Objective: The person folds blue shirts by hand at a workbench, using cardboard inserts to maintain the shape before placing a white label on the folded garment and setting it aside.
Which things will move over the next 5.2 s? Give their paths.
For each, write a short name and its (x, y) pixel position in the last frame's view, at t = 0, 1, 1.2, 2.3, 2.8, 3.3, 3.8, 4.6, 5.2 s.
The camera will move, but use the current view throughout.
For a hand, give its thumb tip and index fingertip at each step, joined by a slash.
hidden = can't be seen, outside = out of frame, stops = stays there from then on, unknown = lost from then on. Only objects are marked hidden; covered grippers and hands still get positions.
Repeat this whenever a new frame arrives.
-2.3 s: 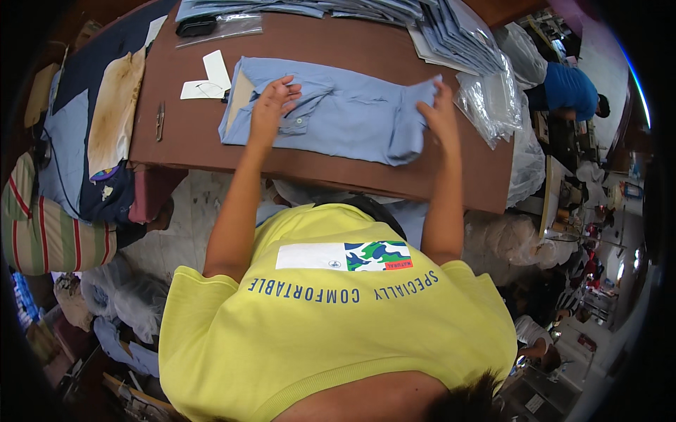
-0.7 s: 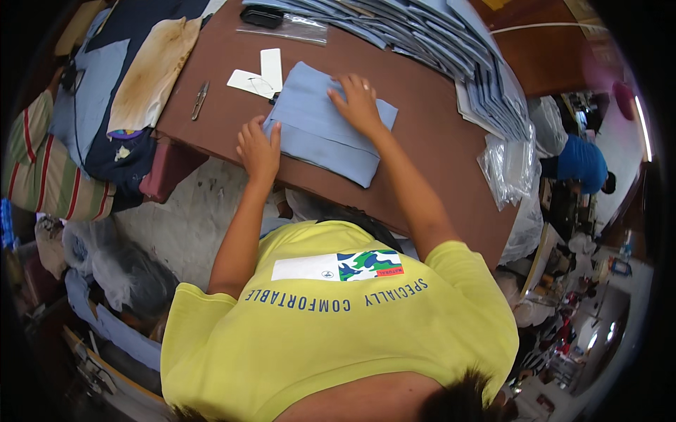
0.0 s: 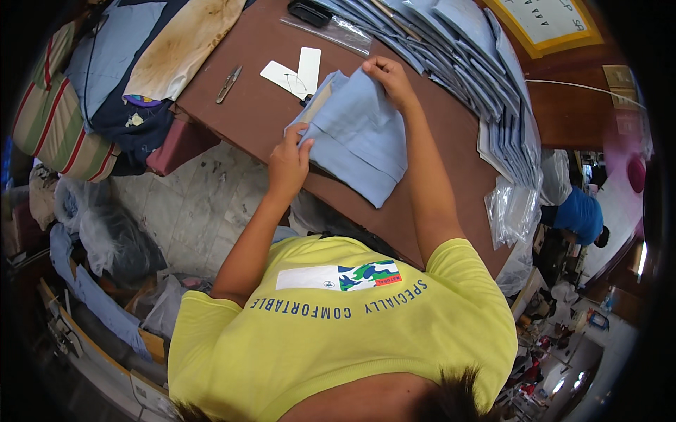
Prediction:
folded light blue shirt with tags: (354, 135) (365, 129) (436, 119) (420, 188) (423, 190) (404, 173) (419, 182) (490, 257) (494, 255)
left hand: (311, 139)/(302, 127) (315, 116)/(294, 71) (407, 103)/(411, 43) (352, 203)/(365, 203) (358, 218)/(368, 203) (347, 184)/(346, 161) (367, 191)/(362, 174) (469, 254)/(466, 239) (450, 253)/(457, 247)
right hand: (363, 66)/(361, 71) (377, 74)/(383, 63) (488, 100)/(498, 94) (414, 194)/(405, 187) (413, 175)/(424, 157) (402, 208)/(413, 202) (408, 217)/(424, 207) (483, 284)/(487, 282) (400, 287)/(403, 288)

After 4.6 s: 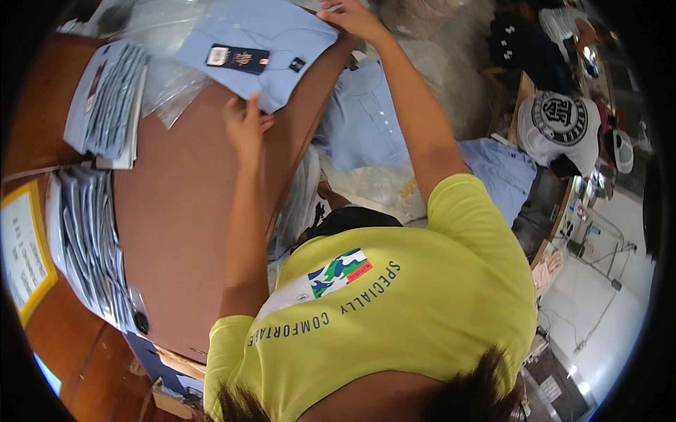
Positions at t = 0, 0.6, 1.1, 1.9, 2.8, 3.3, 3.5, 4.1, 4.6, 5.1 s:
light blue long-sleeved shirt: (364, 118) (377, 110) (383, 224) (96, 290) (179, 269) (182, 259) (197, 266) (202, 270) (210, 261) (254, 293)
left hand: (258, 97)/(242, 99) (257, 146)/(244, 137) (354, 251)/(355, 231) unknown
right hand: (329, 22)/(328, 10) (363, 123)/(367, 113) (421, 215)/(436, 156) (160, 281)/(130, 250) (212, 174)/(222, 158) (217, 132)/(217, 135) (242, 107)/(247, 104) (207, 115)/(198, 99) (208, 159)/(197, 151) (265, 171)/(252, 166)

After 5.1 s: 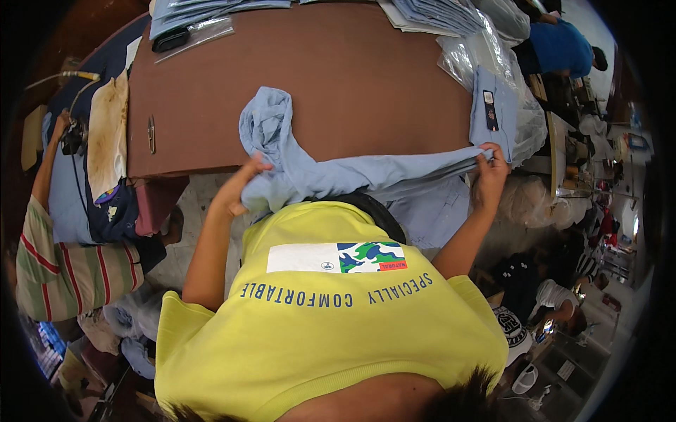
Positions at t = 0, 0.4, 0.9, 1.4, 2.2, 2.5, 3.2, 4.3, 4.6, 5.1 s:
light blue long-sleeved shirt: (333, 174) (348, 163) (328, 81) (315, 102) (309, 102) (309, 102) (314, 95) stops
left hand: (260, 160)/(275, 168) (164, 142)/(166, 134) outside (228, 74)/(217, 58) (238, 79)/(222, 64) unknown
right hand: (475, 155)/(480, 147) (537, 160)/(542, 157) (486, 16)/(501, 14) (407, 71)/(419, 59) (328, 87)/(320, 63) (336, 86)/(331, 66) (410, 102)/(420, 86) (388, 24)/(402, 23) (389, 23)/(398, 24) (435, 6)/(435, 2)

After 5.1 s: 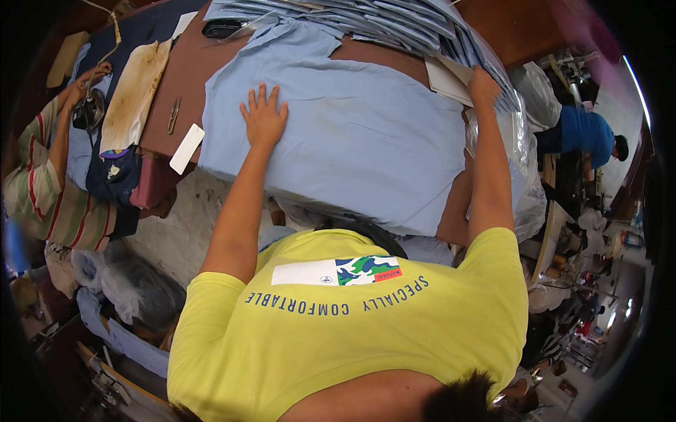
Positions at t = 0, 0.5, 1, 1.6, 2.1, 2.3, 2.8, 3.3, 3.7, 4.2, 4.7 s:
light blue long-sleeved shirt: (340, 135) (340, 135) (340, 135) (340, 135) (340, 135) (340, 135) (326, 139) (321, 145) (327, 129) (318, 130) (320, 126)
tan cardboard insert: (456, 72) (481, 88) (353, 107) (332, 139) (283, 126) (283, 125) (287, 124) (297, 122) (306, 120) (288, 126) (254, 136)
tan cardboard insert: hidden hidden hidden (346, 139) (510, 153) (496, 145) stops
left hand: (284, 105)/(276, 87) (198, 147)/(190, 145) (212, 164)/(201, 163) (260, 134)/(261, 121) (226, 150)/(223, 146) (206, 153)/(201, 150) (195, 165)/(200, 167) (183, 153)/(179, 151) (221, 62)/(219, 63) (221, 63)/(214, 60) (253, 124)/(246, 106)
right hand: (476, 77)/(476, 73) (537, 85)/(539, 74) (333, 42)/(337, 37) (364, 130)/(368, 121) (516, 175)/(521, 175) (504, 167)/(502, 168) (319, 151)/(344, 119) (326, 149)/(352, 123) (346, 136)/(359, 132) (331, 137)/(342, 133) (310, 159)/(323, 152)

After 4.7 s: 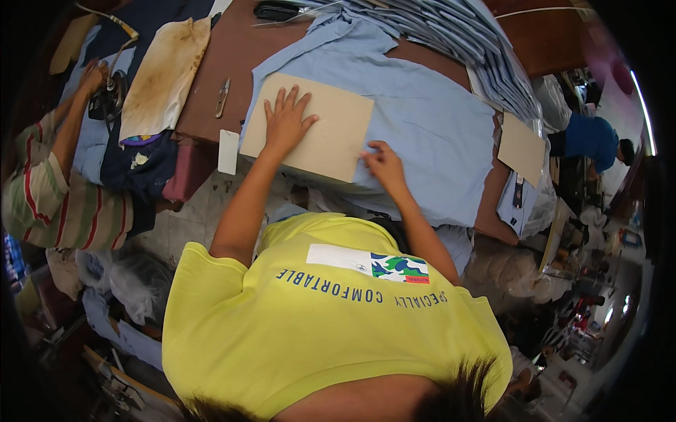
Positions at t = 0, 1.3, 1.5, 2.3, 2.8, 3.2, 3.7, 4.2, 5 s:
light blue long-sleeved shirt: (378, 121) (383, 128) (386, 132) (380, 127) (378, 123) stops
tan cardboard insert: (308, 127) (320, 110) stops
left hand: (312, 114)/(305, 95) (323, 5)/(311, 4) (318, 12)/(311, 6) (257, 117)/(238, 114) (255, 126)/(244, 129) (237, 126)/(229, 131) (247, 128)/(236, 125) (292, 126)/(282, 106) (292, 124)/(276, 110)
right hand: (369, 153)/(378, 147) (498, 100)/(501, 99) (498, 101)/(503, 100) (471, 219)/(473, 223) (474, 216)/(477, 216) (477, 224)/(479, 224) (479, 217)/(487, 214) unknown

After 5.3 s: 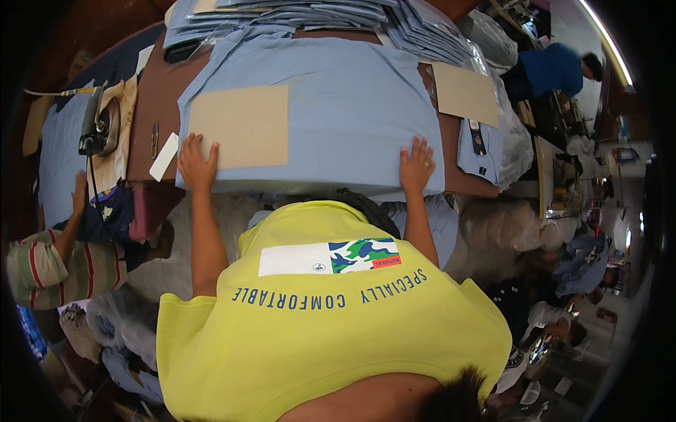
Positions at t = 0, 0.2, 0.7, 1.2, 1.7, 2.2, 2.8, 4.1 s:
light blue long-sleeved shirt: (312, 116) (312, 116) (312, 116) (312, 116) (312, 116) (312, 116) (303, 117) (289, 160)
tan cardboard insert: (239, 127) (239, 127) (239, 127) (230, 122) (342, 134) (470, 107) (470, 99) (470, 99)
left hand: (215, 145)/(200, 137) (214, 145)/(198, 137) (211, 145)/(193, 134) (190, 125)/(174, 112) (297, 100)/(310, 81) (235, 130)/(232, 118) (263, 185)/(270, 185) (230, 198)/(228, 188)
right hand: (403, 150)/(418, 139) (402, 150)/(418, 139) (398, 151)/(413, 139) (392, 148)/(408, 137) (369, 142)/(380, 107) (481, 126)/(483, 124) (413, 132)/(414, 121) (330, 163)/(331, 156)

